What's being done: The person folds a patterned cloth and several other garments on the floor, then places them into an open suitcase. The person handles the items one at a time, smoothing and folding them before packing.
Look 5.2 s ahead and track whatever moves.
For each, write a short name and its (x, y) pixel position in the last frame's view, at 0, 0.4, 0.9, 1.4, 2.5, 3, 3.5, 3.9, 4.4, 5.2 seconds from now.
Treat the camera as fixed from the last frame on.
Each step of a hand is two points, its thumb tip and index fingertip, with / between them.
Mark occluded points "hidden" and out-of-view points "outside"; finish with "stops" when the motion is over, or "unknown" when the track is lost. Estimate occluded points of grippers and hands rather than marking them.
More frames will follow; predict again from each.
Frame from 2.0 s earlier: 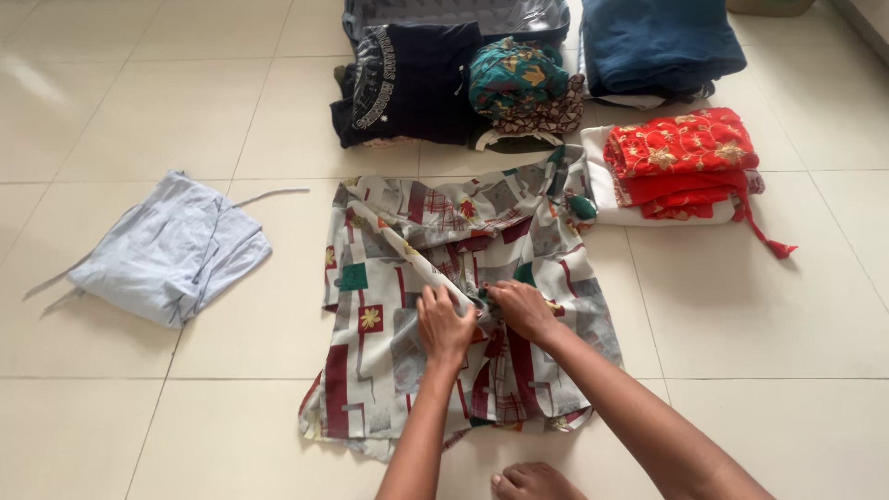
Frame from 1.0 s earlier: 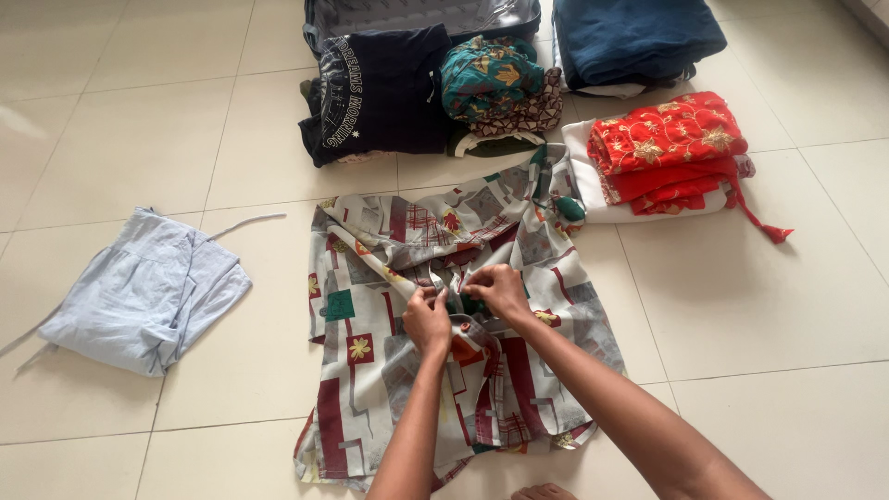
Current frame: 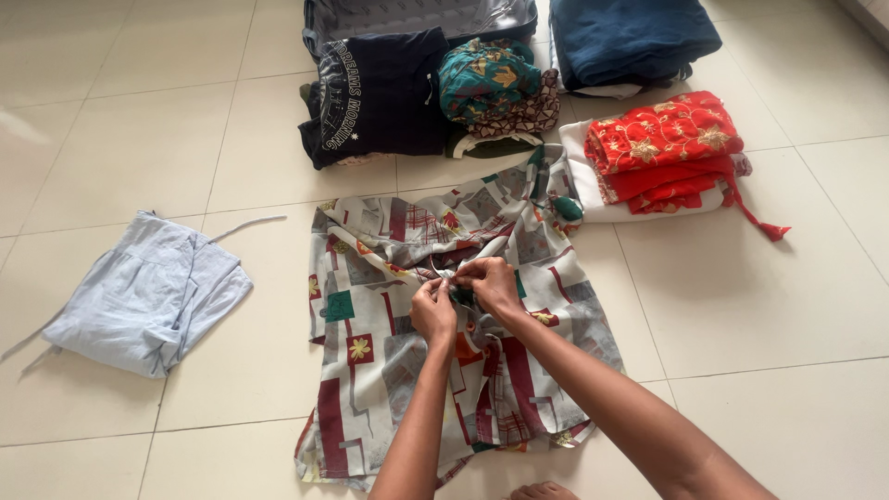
patterned grey and maroon shirt: (458, 331) (459, 331) (459, 331) (460, 331) (457, 331) (460, 332) (458, 332) (460, 335) (459, 339) (453, 310)
left hand: (443, 281)/(442, 283) (444, 279)/(442, 278) (445, 281)/(441, 283) (449, 282)/(428, 273) (455, 293)/(435, 273) (447, 277)/(423, 283) (449, 282)/(445, 288) (457, 325)/(446, 332) (425, 290)/(411, 260) (404, 190)/(387, 172)
right hand: (459, 280)/(457, 272) (458, 276)/(456, 270) (457, 279)/(455, 269) (451, 280)/(457, 272) (459, 268)/(459, 264) (453, 264)/(454, 259) (458, 278)/(455, 269) (479, 312)/(489, 308) (489, 279)/(495, 243) (467, 229)/(450, 215)

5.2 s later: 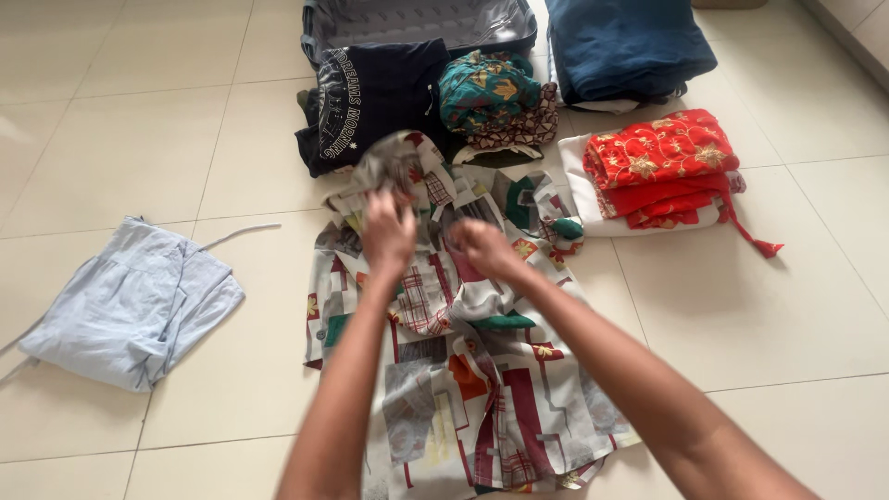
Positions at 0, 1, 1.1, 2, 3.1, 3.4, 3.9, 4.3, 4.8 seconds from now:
patterned grey and maroon shirt: (456, 331) (459, 346) stops
left hand: (406, 207)/(389, 188) (443, 309)/(432, 306) (438, 307)/(434, 307) (443, 300)/(440, 292) (443, 286)/(444, 278) (444, 296)/(444, 288) (432, 280)/(424, 266) (424, 284)/(399, 257) (433, 279)/(431, 265)
right hand: (470, 247)/(452, 232) (477, 300)/(474, 299) (478, 304)/(472, 304) (456, 293)/(457, 286) (464, 290)/(450, 280) (460, 291)/(435, 264) (442, 288)/(436, 276) (442, 282)/(437, 273) (442, 279)/(435, 272)

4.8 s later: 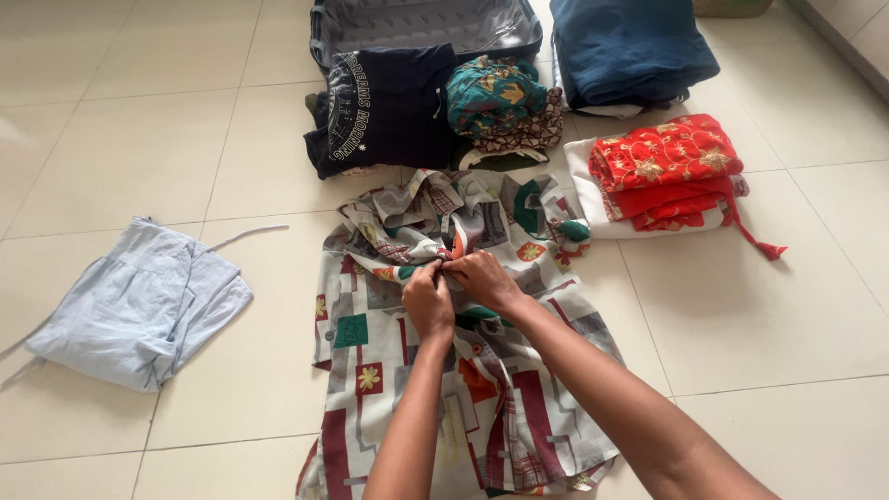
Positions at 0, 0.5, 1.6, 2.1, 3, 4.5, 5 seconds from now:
patterned grey and maroon shirt: (463, 340) (464, 340) (463, 331) (464, 308) (455, 295) (464, 303) (463, 304)
left hand: (439, 271)/(437, 258) (432, 290)/(421, 294) (436, 270)/(426, 271) (401, 280)/(387, 260) (415, 254)/(416, 263) (424, 256)/(427, 262) (424, 255)/(422, 256)
right hand: (448, 272)/(441, 265) (485, 271)/(462, 254) (462, 287)/(458, 288) (465, 274)/(470, 271) (437, 254)/(435, 246) (436, 259)/(432, 253) (440, 252)/(434, 255)

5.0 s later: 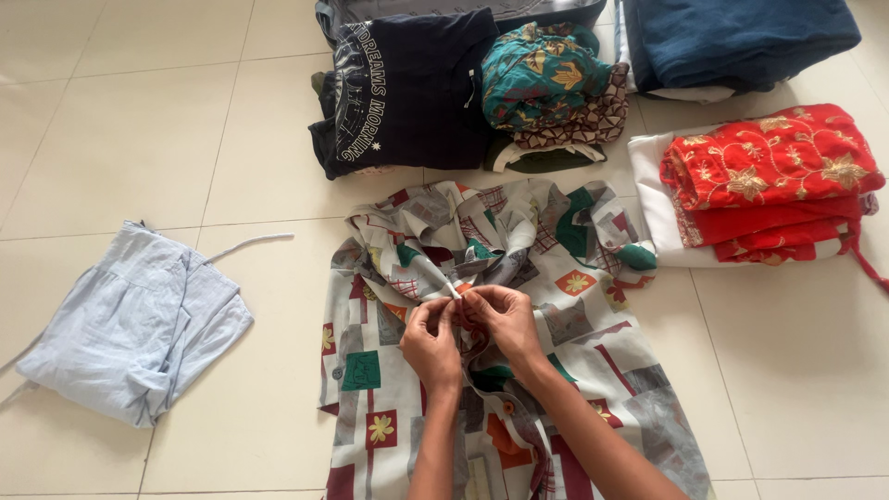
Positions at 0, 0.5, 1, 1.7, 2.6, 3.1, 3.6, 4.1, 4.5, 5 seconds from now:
left hand: (451, 301)/(448, 300) (465, 311)/(454, 304) (464, 318)/(449, 305) (459, 327)/(454, 316) (456, 315)/(456, 314) (443, 314)/(451, 325) (451, 272)/(440, 264) (430, 268)/(428, 272) (388, 215)/(387, 195) (367, 310)/(312, 306)
right hand: (470, 296)/(463, 296) (463, 297)/(463, 294) (471, 300)/(466, 296) (470, 300)/(467, 299) (469, 303)/(467, 301) (490, 272)/(489, 275) (494, 260)/(506, 256) (538, 243)/(546, 220) (508, 202)/(515, 158) (519, 311)/(542, 254)

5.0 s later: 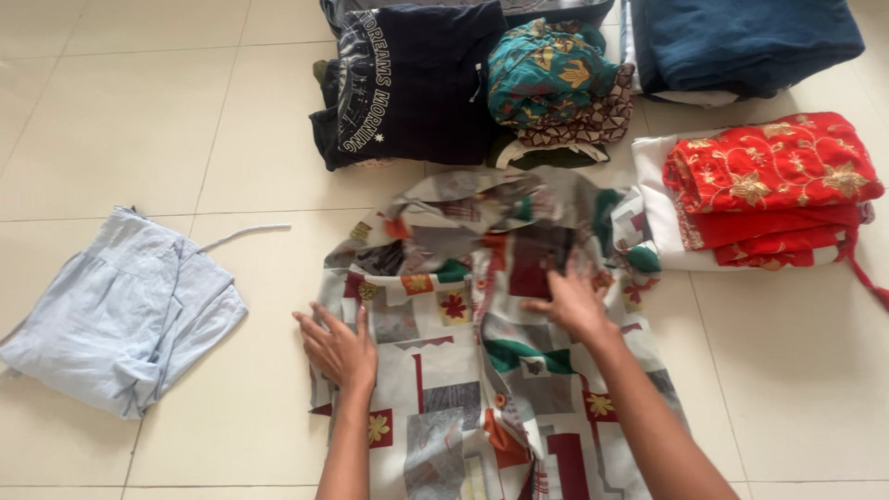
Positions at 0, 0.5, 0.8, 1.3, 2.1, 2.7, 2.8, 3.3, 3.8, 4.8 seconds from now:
patterned grey and maroon shirt: (489, 354) (490, 353) (489, 351) (492, 355) (460, 279) (440, 213) (445, 238) (446, 297) (446, 299) (442, 338)
left hand: (366, 306)/(309, 301) (301, 295)/(308, 310) (270, 269)/(252, 271) (337, 388)/(324, 397) (182, 276)/(195, 262) (117, 313)/(133, 312) (186, 363)/(197, 362) (241, 411)/(236, 395) (262, 417)/(249, 417) (335, 270)/(316, 246)
right hand: (520, 309)/(545, 253) (411, 248)/(383, 223) (432, 213)/(423, 212) (474, 142)/(480, 155) (674, 10)/(647, 6) (750, 202)/(731, 181) (669, 259)/(656, 277) (553, 341)/(584, 314) (625, 360)/(606, 333) (529, 227)/(530, 224)

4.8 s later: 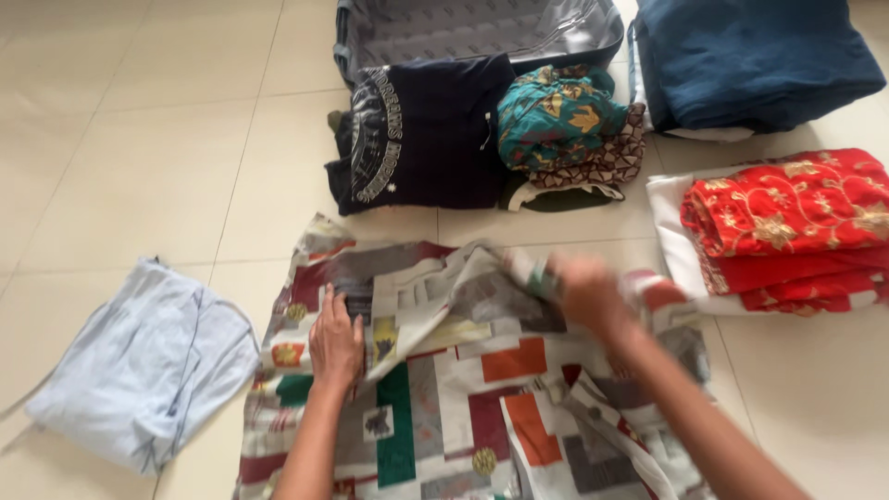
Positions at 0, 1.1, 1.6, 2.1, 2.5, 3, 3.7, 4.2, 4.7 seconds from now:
patterned grey and maroon shirt: (465, 389) (497, 327) (483, 343) (480, 352) (469, 349) (467, 324) (474, 334) (483, 346) (467, 349)
left hand: (358, 317)/(339, 294) (356, 268)/(350, 261) (415, 328)/(393, 296) (423, 361)/(412, 330) (336, 494)/(303, 453) (270, 387)/(259, 385) (276, 448)/(262, 452) (284, 448)/(267, 439) (329, 401)/(315, 394)
right hand: (552, 274)/(553, 272) (598, 235)/(595, 224) (576, 313)/(585, 280) (579, 371)/(595, 318) (641, 397)/(631, 371) (629, 272)/(636, 249) (702, 407)/(702, 398) (713, 408)/(717, 398) (567, 311)/(585, 283)

